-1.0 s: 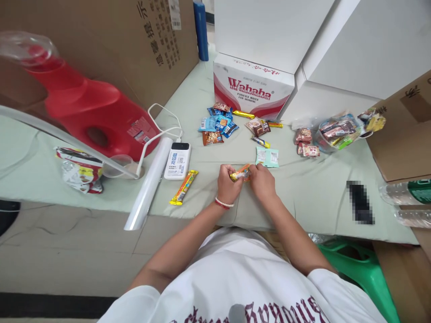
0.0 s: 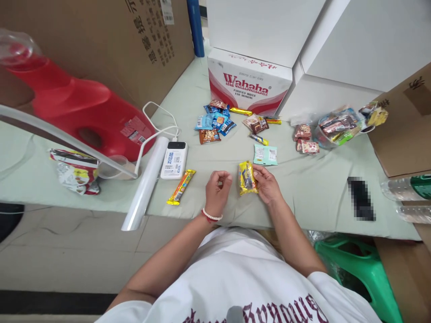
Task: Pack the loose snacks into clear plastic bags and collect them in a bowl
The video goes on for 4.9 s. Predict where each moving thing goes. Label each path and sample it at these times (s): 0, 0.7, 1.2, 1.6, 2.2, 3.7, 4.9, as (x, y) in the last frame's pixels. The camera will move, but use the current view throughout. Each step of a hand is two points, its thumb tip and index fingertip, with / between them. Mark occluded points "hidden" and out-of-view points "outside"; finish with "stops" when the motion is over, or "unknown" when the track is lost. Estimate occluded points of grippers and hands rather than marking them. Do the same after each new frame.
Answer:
plastic-wrapped bundle of yellow snacks: (247, 178) (253, 184) (284, 137) stops
clear plastic sheet: hidden hidden hidden hidden (284, 170) (250, 185) (253, 193)
left hand: (233, 176)/(231, 177) (245, 174)/(248, 175) (221, 204)/(224, 197) (213, 208)/(217, 209) (229, 188)/(231, 194) (250, 191)/(242, 186) (226, 187)/(223, 199)
right hand: (253, 172)/(252, 167) (258, 179)/(258, 171) (287, 135)/(288, 134) unknown

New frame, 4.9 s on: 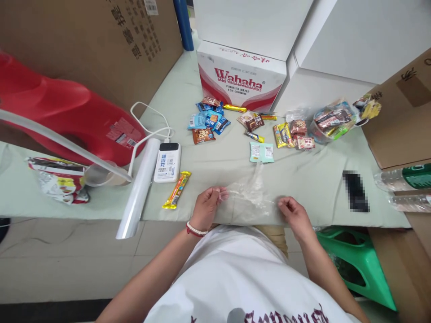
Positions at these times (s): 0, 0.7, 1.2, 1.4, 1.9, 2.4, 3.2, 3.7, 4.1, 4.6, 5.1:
clear plastic sheet: (251, 191) (248, 190) (232, 190) (227, 183) (243, 190) (236, 180) (244, 190) stops
short dark and yellow snack bar: (255, 136) (255, 136) (255, 136) (255, 136) (255, 136) (255, 136) (252, 135) (261, 114) (263, 108) (253, 128) (236, 161)
yellow snack bar: (234, 109) (234, 109) (234, 109) (234, 109) (234, 109) (234, 109) (234, 109) (234, 109) (234, 109) (232, 108) (231, 167)
orange and yellow snack bar: (269, 117) (269, 117) (269, 117) (269, 117) (269, 117) (269, 117) (269, 117) hidden hidden hidden (232, 170)
left hand: (223, 188)/(221, 200) (234, 178)/(231, 187) (217, 173)/(227, 176) (200, 170)/(212, 171) (210, 176)/(219, 172) (203, 174)/(196, 166) (226, 189)/(226, 173) (225, 190)/(226, 174) (226, 190)/(226, 174) (228, 190)/(225, 173) (226, 194)/(222, 176)
right hand: (280, 199)/(281, 201) (263, 190)/(260, 191) (249, 188)/(249, 183) (257, 184)/(257, 186) (269, 176)/(268, 178) (268, 153)/(267, 154) (254, 140)/(254, 135) (266, 119)/(264, 114) (263, 116)/(267, 112) (239, 111)/(242, 111) (236, 171)/(242, 174)

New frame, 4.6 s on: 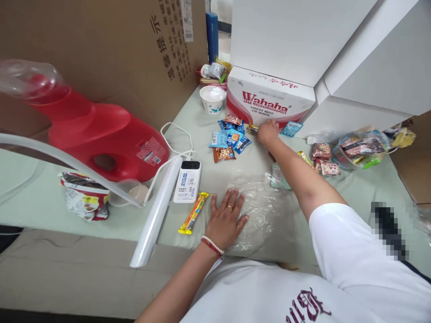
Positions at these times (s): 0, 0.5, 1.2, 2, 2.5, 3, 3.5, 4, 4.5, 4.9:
clear plastic sheet: (259, 212) (259, 212) (259, 212) (259, 212) (259, 212) (253, 214) (249, 198) (250, 200) (252, 209) (258, 204)
short dark and yellow snack bar: (278, 152) (265, 192) (253, 214) (264, 204) (253, 220) (258, 222) (258, 222) (258, 222) hidden hidden
yellow snack bar: (253, 128) (254, 194) (249, 202) (259, 196) (247, 211) (253, 208) (253, 208) (253, 208) (252, 209) (258, 203)
orange and yellow snack bar: hidden (263, 205) (256, 222) (267, 211) (258, 229) (266, 236) (266, 236) (266, 236) hidden hidden
left hand: (247, 217)/(244, 196) (245, 221)/(241, 200) (233, 218)/(229, 198) (234, 219)/(228, 199) (226, 225)/(225, 204) (220, 238)/(226, 238) (224, 201)/(222, 205) (224, 199)/(215, 190) (225, 209)/(225, 212) (251, 208)/(252, 205)
right hand: (259, 131)/(261, 130) (260, 199)/(265, 201) (248, 215)/(250, 189) (266, 205)/(262, 192) (252, 227)/(248, 203) (288, 237)/(282, 236) (270, 188)/(270, 186) (249, 183)/(247, 182) (255, 225)/(240, 220) (261, 219)/(258, 214)

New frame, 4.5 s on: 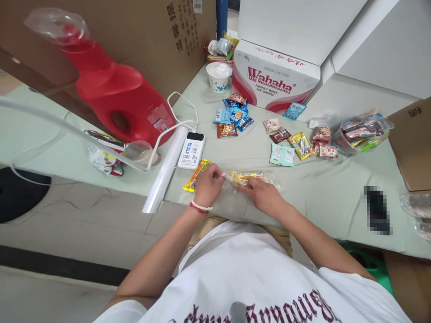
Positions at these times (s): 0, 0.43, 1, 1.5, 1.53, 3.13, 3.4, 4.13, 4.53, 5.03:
clear plastic sheet: (249, 181) (257, 179) (262, 176) (259, 176) (257, 177) (261, 177) (326, 167) (328, 150) (329, 149) (331, 147)
yellow snack bar: (248, 177) (255, 173) (258, 170) (253, 172) (252, 173) (259, 176) (327, 166) (328, 150) (329, 149) (330, 147)
orange and yellow snack bar: hidden hidden hidden hidden hidden (254, 178) (321, 168) hidden hidden (331, 152)
left hand: (224, 176)/(223, 178) (247, 178)/(249, 177) (250, 179)/(250, 167) (248, 176)/(244, 172) (248, 176)/(244, 172) (255, 175)/(254, 174) (236, 182)/(237, 178) (229, 190)/(231, 189) (232, 192)/(234, 191) (232, 192)/(236, 191)
right hand: (250, 193)/(237, 188) (256, 187)/(253, 184) (271, 170)/(268, 174) (271, 169)/(271, 168) (271, 169)/(270, 168) (249, 188)/(252, 173) (316, 171)/(320, 169) (324, 143)/(321, 149) (310, 148)/(313, 142) (317, 120)/(329, 115)

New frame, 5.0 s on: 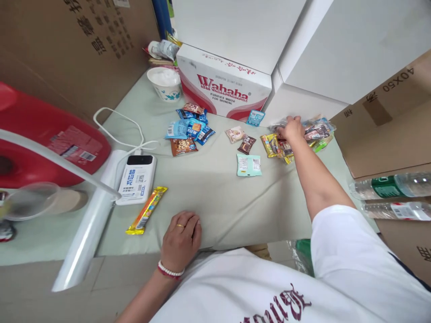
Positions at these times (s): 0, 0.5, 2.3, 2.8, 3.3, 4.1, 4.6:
crumpled clear plastic wad: (280, 125) (278, 114) (255, 144) stops
white paper bowl: (165, 84) (165, 84) (167, 79) (177, 93) (219, 180) (226, 180) (263, 192)
crumpled whitish plastic wad: (164, 77) (164, 77) (164, 77) (179, 97) (216, 177) (272, 125) (267, 126)
left hand: (197, 222)/(202, 219) (197, 222)/(201, 218) (168, 91)/(166, 86) (171, 113)/(180, 118) (205, 198)/(217, 184) (214, 199)/(221, 199) (244, 214)/(254, 208)
right hand: (278, 127)/(287, 121) (284, 115)/(286, 118) unknown

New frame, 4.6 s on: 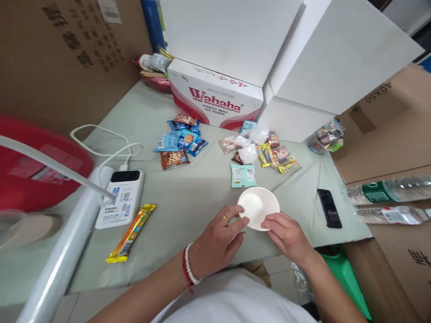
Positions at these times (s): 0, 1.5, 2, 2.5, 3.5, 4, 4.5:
white paper bowl: (259, 208) hidden hidden hidden (345, 171) stops
translucent pink bowl: (157, 81) (159, 81) (162, 86) (147, 119) (228, 120) (309, 209) (310, 183)
heap of yellow and pink snack packets: (156, 63) (156, 63) (156, 67) (139, 104) (229, 123) (227, 144) (227, 144)
left hand: (239, 231)/(249, 225) (163, 97)/(162, 83) (164, 95)/(167, 89) (159, 133)/(167, 133) (201, 125)/(201, 132) (250, 196)/(255, 197) (210, 208)/(213, 196)

